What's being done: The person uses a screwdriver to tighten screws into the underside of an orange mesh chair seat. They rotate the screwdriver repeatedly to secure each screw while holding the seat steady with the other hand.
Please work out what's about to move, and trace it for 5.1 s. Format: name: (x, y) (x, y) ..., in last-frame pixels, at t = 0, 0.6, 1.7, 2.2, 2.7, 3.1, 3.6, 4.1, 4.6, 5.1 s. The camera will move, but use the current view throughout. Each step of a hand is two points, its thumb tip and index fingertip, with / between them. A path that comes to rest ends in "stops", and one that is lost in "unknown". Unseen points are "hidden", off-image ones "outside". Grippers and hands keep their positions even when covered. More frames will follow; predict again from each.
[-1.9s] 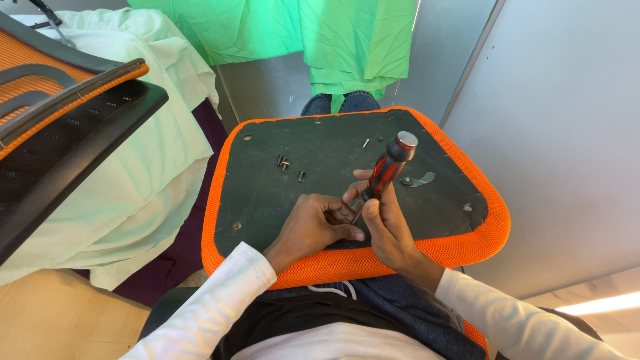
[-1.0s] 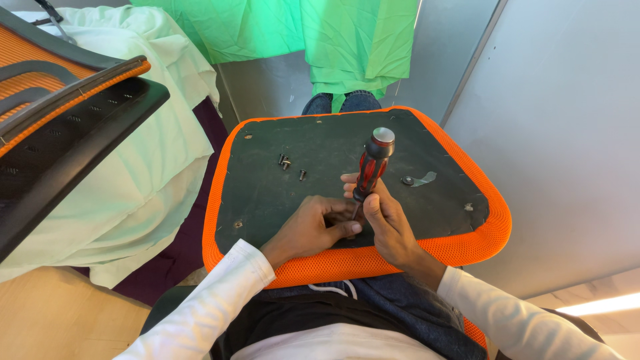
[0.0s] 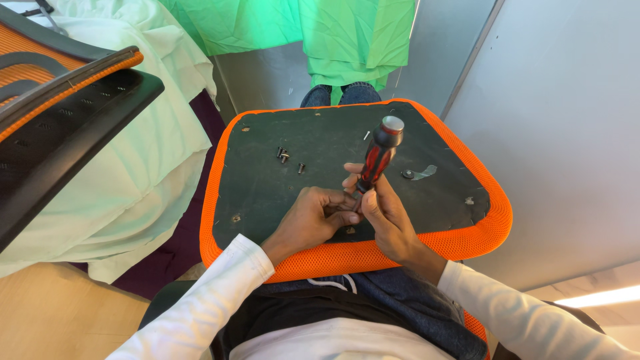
left hand: (358, 219)/(364, 207) (358, 227)/(363, 217) (360, 227)/(355, 216) (362, 226)/(352, 219) (361, 223)/(353, 218) (361, 224)/(362, 216) (358, 218)/(366, 207) (361, 222)/(352, 215) (359, 223)/(354, 216) (359, 222)/(358, 212)

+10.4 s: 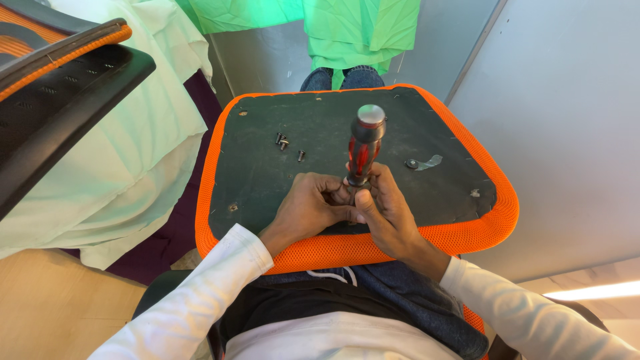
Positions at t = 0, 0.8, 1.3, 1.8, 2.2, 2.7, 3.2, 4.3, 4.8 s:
red and black screwdriver: (362, 156) (385, 144) (380, 147) (389, 146) (406, 159) (392, 145) (364, 151) (370, 142) (388, 155)
left hand: (362, 215)/(356, 208) (361, 210)/(361, 200) (358, 210)/(366, 199) (359, 211)/(362, 203) (362, 214)/(356, 209) (358, 211)/(354, 207) (358, 212)/(358, 204) stops
right hand: (361, 195)/(350, 172) (362, 188)/(353, 179) (361, 186)/(347, 182) (362, 185)/(349, 183) (358, 187)/(348, 180) (354, 188)/(350, 181) (349, 196)/(354, 181) (355, 196)/(358, 170) (363, 189)/(369, 171)

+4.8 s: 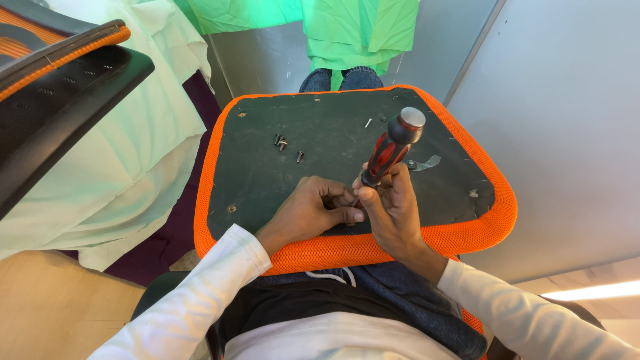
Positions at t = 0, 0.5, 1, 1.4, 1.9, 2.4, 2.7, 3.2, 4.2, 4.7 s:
red and black screwdriver: (386, 156) (390, 146) (390, 149) (392, 154) (414, 173) (422, 166) (421, 167) (406, 149) (371, 148) (373, 145)
right hand: (362, 190)/(368, 172) (370, 189)/(362, 161) (375, 191)/(364, 160) (375, 191)/(362, 163) (378, 199)/(370, 174) (386, 190)/(381, 170) (383, 195)/(377, 173) (379, 178)/(366, 166) (349, 182)/(349, 151) (363, 179)/(348, 156)

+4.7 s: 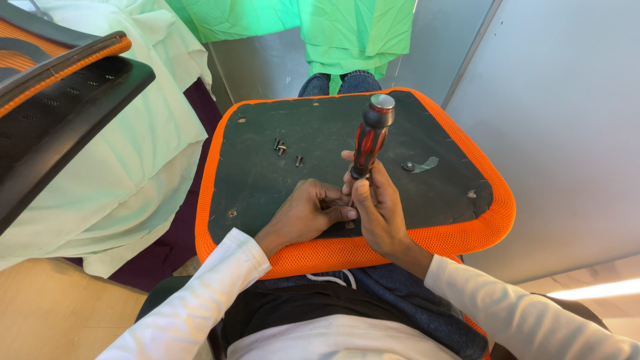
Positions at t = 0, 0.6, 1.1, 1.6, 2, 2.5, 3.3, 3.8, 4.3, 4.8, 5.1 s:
red and black screwdriver: (368, 146) (373, 147) (365, 147) (370, 148) (371, 147) (374, 146) (356, 153) (382, 152) (372, 151) (357, 149) (352, 157)
right hand: (359, 180)/(344, 157) (363, 182)/(352, 159) (366, 182)/(351, 160) (361, 183)/(347, 163) (360, 184)/(348, 165) (362, 183)/(349, 163) (352, 190)/(342, 171) (356, 185)/(347, 163) (352, 186)/(345, 165) (352, 188)/(342, 168) (351, 189)/(344, 178)

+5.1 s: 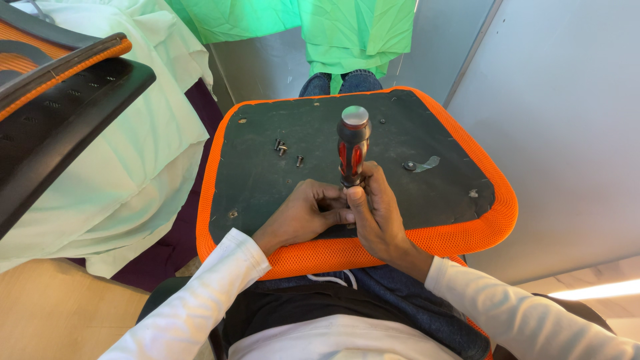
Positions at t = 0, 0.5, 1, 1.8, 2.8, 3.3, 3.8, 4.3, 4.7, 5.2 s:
red and black screwdriver: (352, 157) (370, 147) (382, 152) (377, 151) (373, 149) (375, 150) (358, 153) (383, 144) (382, 148) (370, 147)
right hand: (351, 189)/(344, 178) (355, 185)/(348, 163) (358, 187)/(348, 163) (357, 187)/(345, 166) (358, 188)/(345, 163) (358, 188)/(345, 165) (354, 188)/(348, 171) (360, 180)/(349, 158) stops

